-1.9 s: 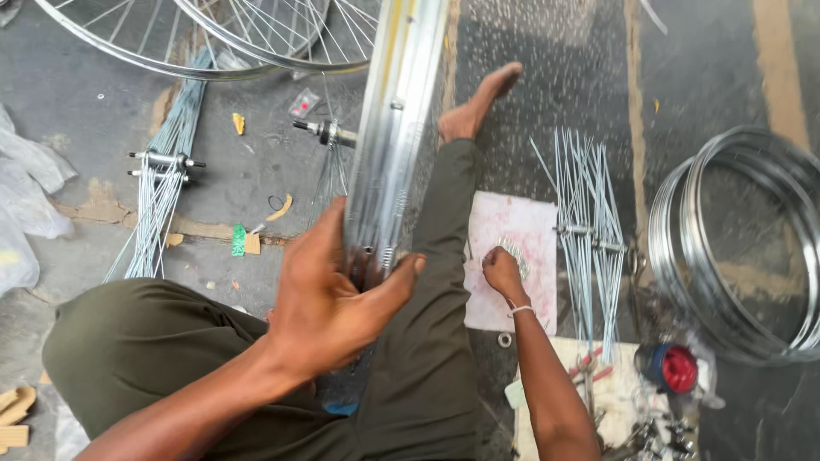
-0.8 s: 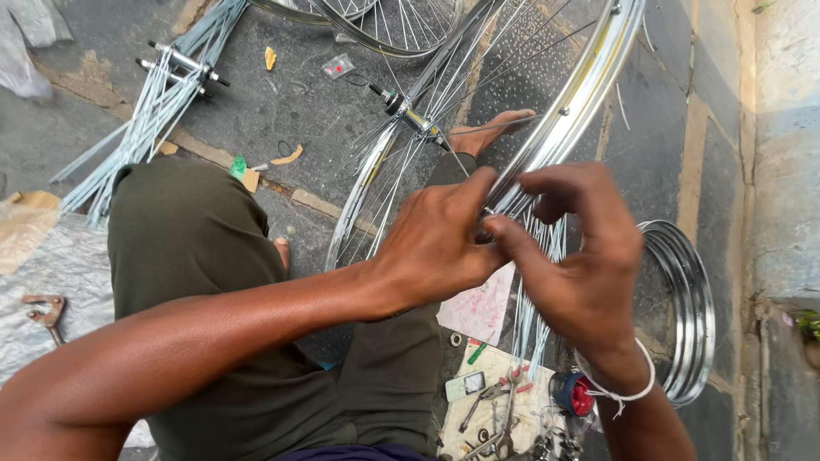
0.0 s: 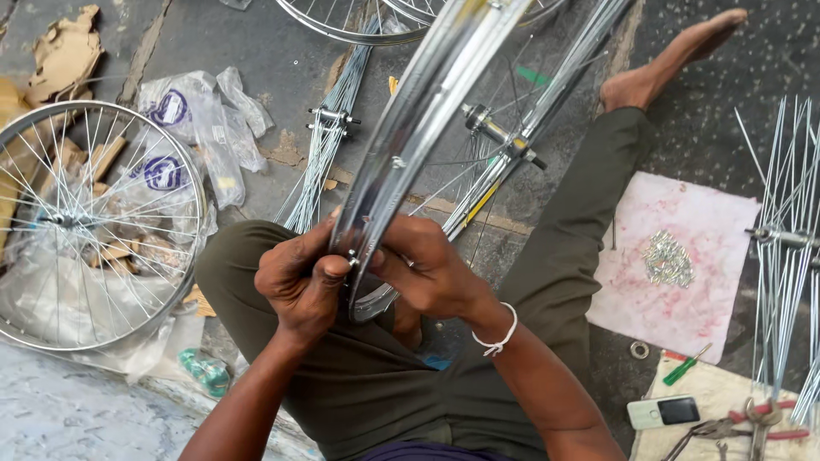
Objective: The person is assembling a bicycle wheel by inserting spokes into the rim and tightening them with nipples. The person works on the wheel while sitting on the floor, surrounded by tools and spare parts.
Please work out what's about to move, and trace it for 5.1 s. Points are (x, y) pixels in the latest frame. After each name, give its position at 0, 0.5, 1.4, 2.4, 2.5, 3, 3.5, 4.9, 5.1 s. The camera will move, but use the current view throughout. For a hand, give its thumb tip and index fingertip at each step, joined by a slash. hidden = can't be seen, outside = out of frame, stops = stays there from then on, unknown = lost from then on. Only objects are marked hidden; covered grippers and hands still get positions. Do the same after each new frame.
partly laced chrome bicycle wheel: (461, 134) (470, 137) (465, 135) (489, 113) (488, 110) (492, 82) (506, 92) (488, 100) (495, 67)
left hand: (341, 266)/(329, 216) (337, 264)/(326, 215) (334, 263)/(325, 213) (430, 192)/(425, 151) (432, 189)/(427, 146) (426, 182)/(425, 139) (457, 219)/(432, 124) (464, 215)/(444, 160) (473, 209)/(453, 164)
right hand: (365, 271)/(351, 237) (369, 269)/(357, 224) (367, 264)/(356, 236) (463, 141)/(452, 138) (459, 141)/(444, 141) (438, 116)/(427, 118) (451, 137)/(456, 128) (661, 276)/(671, 266) (654, 254)/(657, 245)

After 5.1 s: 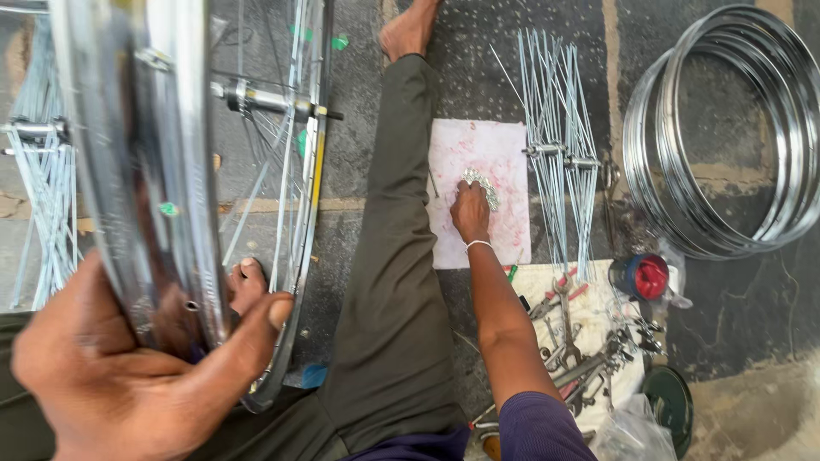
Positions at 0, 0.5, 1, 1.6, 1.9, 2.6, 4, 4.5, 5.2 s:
partly laced chrome bicycle wheel: (218, 122) (261, 159) (209, 200) (196, 195) (250, 199) (244, 190) (268, 202) (261, 205) (268, 193)
round metal spoke key: (475, 281) (475, 281) (475, 281) (475, 281) (475, 281) (475, 281) (469, 269) (407, 244) (223, 322)
small silver spoke nipple: hidden (451, 125) (261, 328) hidden hidden (152, 375) hidden hidden (156, 363)
left hand: (269, 299)/(217, 256) (340, 300)/(314, 249) (341, 302)/(326, 258) (333, 312)/(323, 276) (211, 355)/(186, 299) (115, 388)/(87, 323) (109, 348)/(151, 342) (113, 379)/(123, 350) (116, 381)/(119, 338)
right hand: (463, 202)/(463, 194) (455, 135)/(449, 132) (289, 321)/(231, 305) (339, 291)/(318, 279) (280, 285)/(246, 261) (183, 385)/(134, 342) (473, 285)/(476, 273) (406, 266)/(406, 257) (226, 345)/(225, 307)

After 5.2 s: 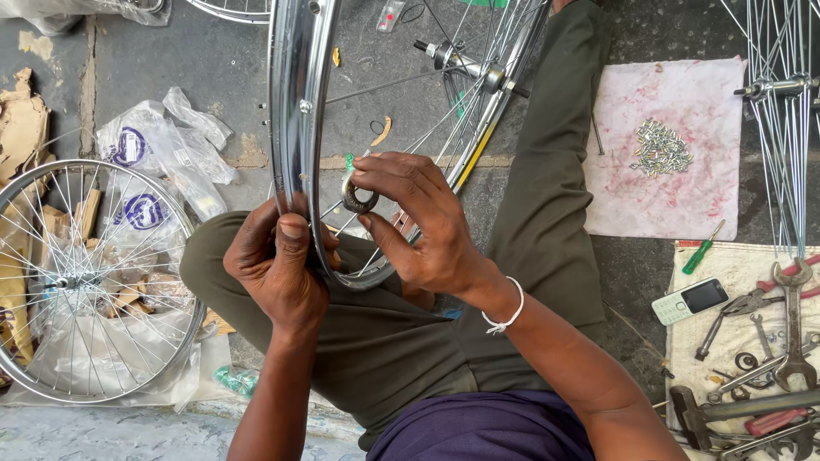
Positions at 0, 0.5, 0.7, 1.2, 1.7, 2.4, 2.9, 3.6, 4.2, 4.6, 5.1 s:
partly laced chrome bicycle wheel: (410, 83) (412, 79) (408, 75) (403, 79) (405, 76) (400, 75) (407, 74) (423, 91) (380, 77) (319, 22) (357, 43)
round metal spoke key: (360, 195) (329, 214) (329, 213) (327, 214) (330, 217) (324, 211) (331, 201) (586, 139) (622, 246) stops
left hand: (287, 223)/(295, 199) (284, 225)/(298, 203) (283, 225)/(281, 189) (277, 232)/(268, 192) (282, 230)/(271, 187) (286, 225)/(288, 199) (293, 217)/(299, 202) (404, 191)/(366, 157) (390, 149)/(348, 102) (396, 143)/(371, 128) (436, 134)/(424, 70)
right hand: (365, 222)/(362, 181) (345, 228)/(330, 208) (340, 223)/(312, 165) (324, 226)/(317, 178) (328, 232)/(307, 157) (345, 209)/(318, 147) (334, 230)/(306, 179) (582, 141)/(598, 145) (653, 185)/(657, 171) (661, 147)/(667, 139) (654, 70)/(652, 64)

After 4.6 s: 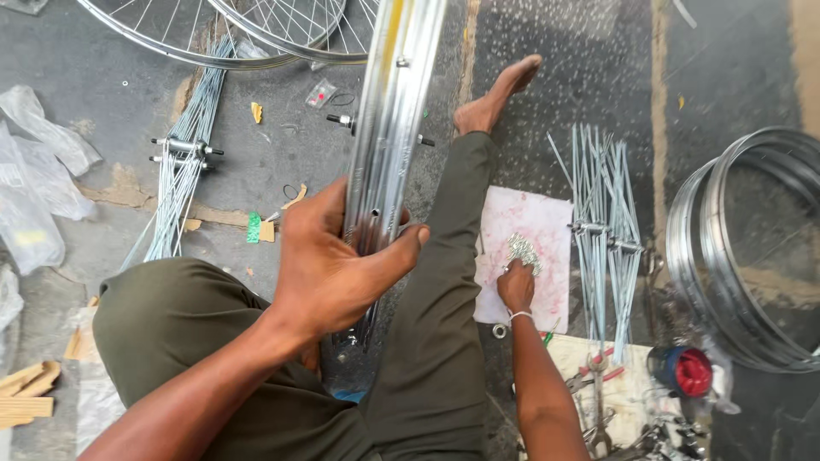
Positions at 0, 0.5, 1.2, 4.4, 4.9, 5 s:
partly laced chrome bicycle wheel: (382, 134) (410, 159) (386, 159) (375, 151) (393, 152) (402, 154)
small silver spoke nipple: hidden (526, 219) (432, 225) (259, 203) (255, 204) (279, 206)
left hand: (418, 233)/(394, 217) (461, 235)/(452, 190) (472, 249)/(449, 220) (346, 74)/(321, 75) (385, 86)/(378, 79) (394, 87)/(383, 80)
right hand: (508, 268)/(511, 263) (530, 220)/(529, 216) (449, 236)/(445, 205) (276, 207)/(257, 201) (268, 202)/(255, 203) (285, 224)/(277, 185)

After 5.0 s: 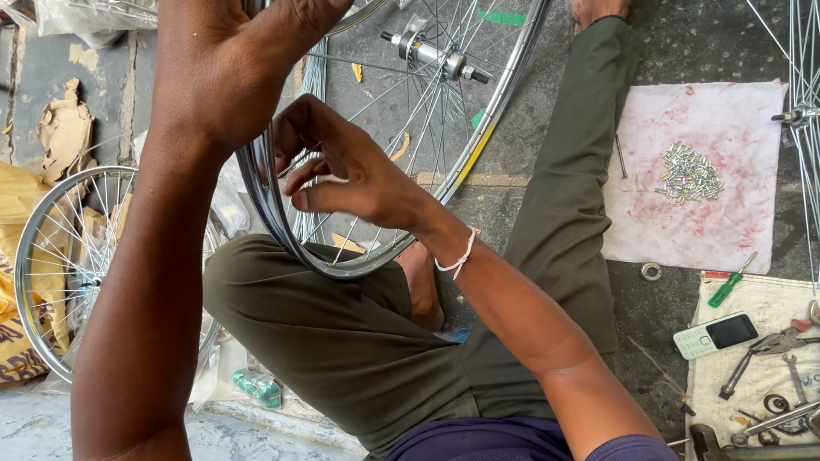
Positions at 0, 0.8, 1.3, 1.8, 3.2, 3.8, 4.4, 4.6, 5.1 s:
partly laced chrome bicycle wheel: (397, 77) (419, 69) (404, 75) (394, 76) (347, 115) (319, 83) (330, 62) (317, 64) (323, 71)
small silver spoke nipple: (278, 177) (292, 173) (296, 193) hidden hidden hidden hidden hidden hidden
left hand: outside (367, 1)/outside (350, 19)/outside (460, 106)/(453, 66) (354, 18)/outside (307, 68)/outside (255, 94)/(235, 68) (260, 97)/(203, 6) (300, 110)/(234, 41)
right hand: (279, 196)/(280, 154) (294, 172)/(290, 170) (289, 210)/(286, 168) (538, 181)/(551, 148) (482, 189)/(483, 185) outside/(564, 7) (492, 132)/(473, 109) (522, 41)/(518, 16) (460, 173)/(443, 166)

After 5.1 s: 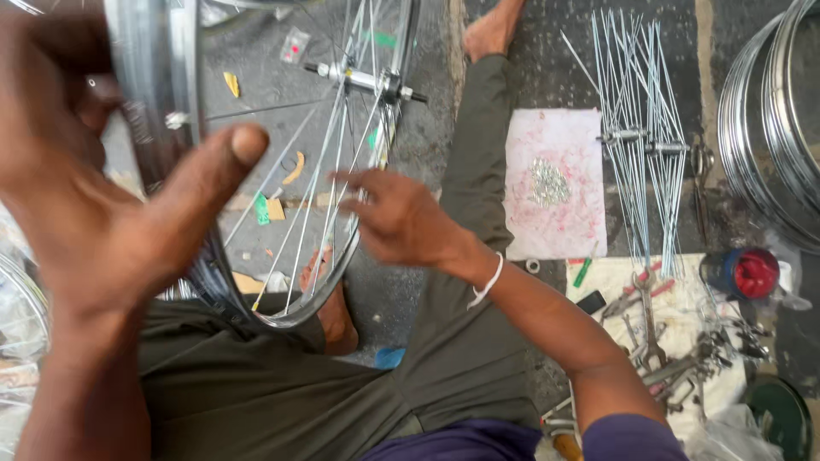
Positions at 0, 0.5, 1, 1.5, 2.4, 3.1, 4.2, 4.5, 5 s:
partly laced chrome bicycle wheel: (295, 102) (277, 118) (289, 137) (279, 132) (276, 136) (296, 154) (281, 145) (292, 145) (291, 160)
left hand: (268, 144)/(172, 58) (253, 156)/(163, 44) (315, 71)/(275, 38) (301, 65)/(267, 20) (292, 93)/outside (322, 141)/(270, 32) (289, 164)/(227, 97) (299, 166)/(247, 100) (335, 192)/(285, 69)
right hand: (382, 200)/(366, 194) (416, 41)/(410, 39) (389, 184)/(395, 178) (360, 130)/(371, 129) (371, 111)/(373, 129) (360, 75)/(355, 70) (423, 187)/(429, 161) (327, 168)/(325, 150) (345, 121)/(351, 103)

